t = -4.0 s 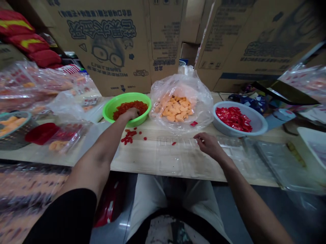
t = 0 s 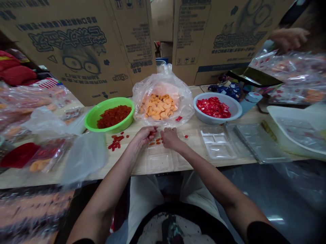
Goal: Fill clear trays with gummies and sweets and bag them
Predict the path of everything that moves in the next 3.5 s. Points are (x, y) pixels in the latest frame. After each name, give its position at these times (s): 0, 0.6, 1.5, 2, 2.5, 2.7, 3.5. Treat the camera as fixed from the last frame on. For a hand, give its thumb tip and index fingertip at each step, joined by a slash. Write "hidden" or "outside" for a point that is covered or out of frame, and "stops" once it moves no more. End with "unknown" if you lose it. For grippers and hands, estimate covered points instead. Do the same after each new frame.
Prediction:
handful of red-orange gummies: (152, 138) (162, 137) (174, 137) (179, 137) stops
left hand: (158, 131)/(158, 128) (171, 127)/(170, 128) (174, 136)/(176, 136) (181, 136)/(180, 137) (181, 132)/(180, 132) (179, 134)/(179, 135) (179, 135)/(180, 136)
right hand: (165, 140)/(162, 135) (187, 138)/(182, 135) (188, 149)/(184, 146) stops

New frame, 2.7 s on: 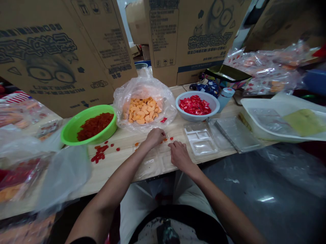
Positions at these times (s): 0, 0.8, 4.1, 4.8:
left hand: (163, 137)/(164, 137) (164, 137)/(165, 138) (120, 150)/(123, 149) (138, 146)/(139, 142)

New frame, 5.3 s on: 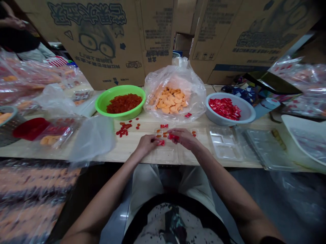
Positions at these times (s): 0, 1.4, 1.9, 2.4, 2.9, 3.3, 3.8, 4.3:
handful of red sachets: (172, 138) (171, 140) (164, 142) (165, 138) stops
single red sachet: (188, 115) (187, 116) (193, 121) (193, 141) (193, 142) (194, 141) (194, 138) (194, 138)
left hand: (158, 140)/(158, 141) (171, 134)/(174, 133) (190, 152)/(189, 143) (193, 163)/(190, 145) (191, 160)/(189, 143) unknown
right hand: (171, 133)/(169, 133) (188, 119)/(188, 116) (196, 125)/(193, 122) (197, 150)/(194, 137) (199, 149)/(193, 144) (200, 142)/(193, 138) (188, 112)/(181, 104) unknown

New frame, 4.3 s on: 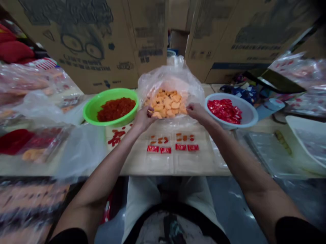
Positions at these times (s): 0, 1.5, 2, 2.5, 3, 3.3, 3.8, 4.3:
orange sweets: (154, 114) (156, 161) stops
orange sweets: hidden (175, 108) (196, 151) (193, 162) stops
left hand: (156, 119)/(154, 114) (161, 116)/(159, 112) (171, 139)/(173, 137) (190, 177)/(194, 166) (189, 178)/(191, 162) (179, 171)/(182, 156) (184, 162)/(187, 152) (210, 170)/(212, 165)

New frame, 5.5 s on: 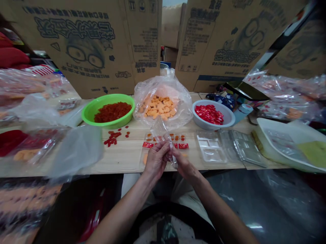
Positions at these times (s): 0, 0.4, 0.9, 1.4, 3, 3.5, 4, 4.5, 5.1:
clear plastic lid: (165, 141) (162, 141) (164, 141) (166, 141) (170, 138) (178, 138) (176, 144) (179, 147) (180, 151)
left hand: (171, 145)/(169, 143) (167, 146)/(167, 144) (168, 146)/(167, 149) (164, 148)/(164, 151) (171, 144)/(167, 140) unknown
right hand: (172, 148)/(162, 142) (169, 149)/(160, 143) (169, 148)/(160, 142) (169, 146)/(158, 141) (176, 142)/(162, 133) (173, 144)/(180, 126) (240, 141)/(245, 138) (185, 146)/(186, 137) (158, 151)/(157, 143)

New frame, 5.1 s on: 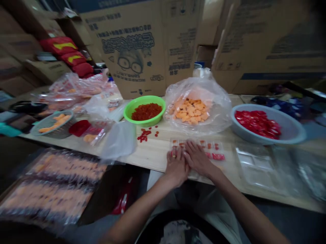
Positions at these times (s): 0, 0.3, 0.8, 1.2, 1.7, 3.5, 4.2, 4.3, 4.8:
clear compartment tray: (178, 150) (178, 150) (178, 150) (178, 150) (178, 150) (182, 155) (202, 183) (201, 180) (183, 168)
handful of red sachets: (179, 148) (179, 148) (179, 148) (179, 148) (179, 148) (182, 150) (196, 175) (195, 173) (182, 162)
orange sweets: (181, 163) (181, 163) (181, 163) (181, 163) (181, 163) (183, 164) (216, 196) (213, 194) (186, 178)
clear plastic bag: (119, 140) (119, 140) (119, 140) (120, 140) (118, 142) (171, 149) (181, 154) (182, 154) (176, 154)
left hand: (192, 166)/(186, 152) (179, 170)/(179, 156) (116, 144)/(116, 146) (122, 146)/(122, 149) (125, 153)/(121, 148) (165, 160)/(174, 149) (172, 161)/(184, 150) (169, 161)/(185, 152) (167, 171)/(185, 158)
right hand: (187, 154)/(186, 144) (184, 152)/(183, 141) (169, 147)/(166, 140) (129, 154)/(124, 142) (129, 150)/(130, 146) unknown

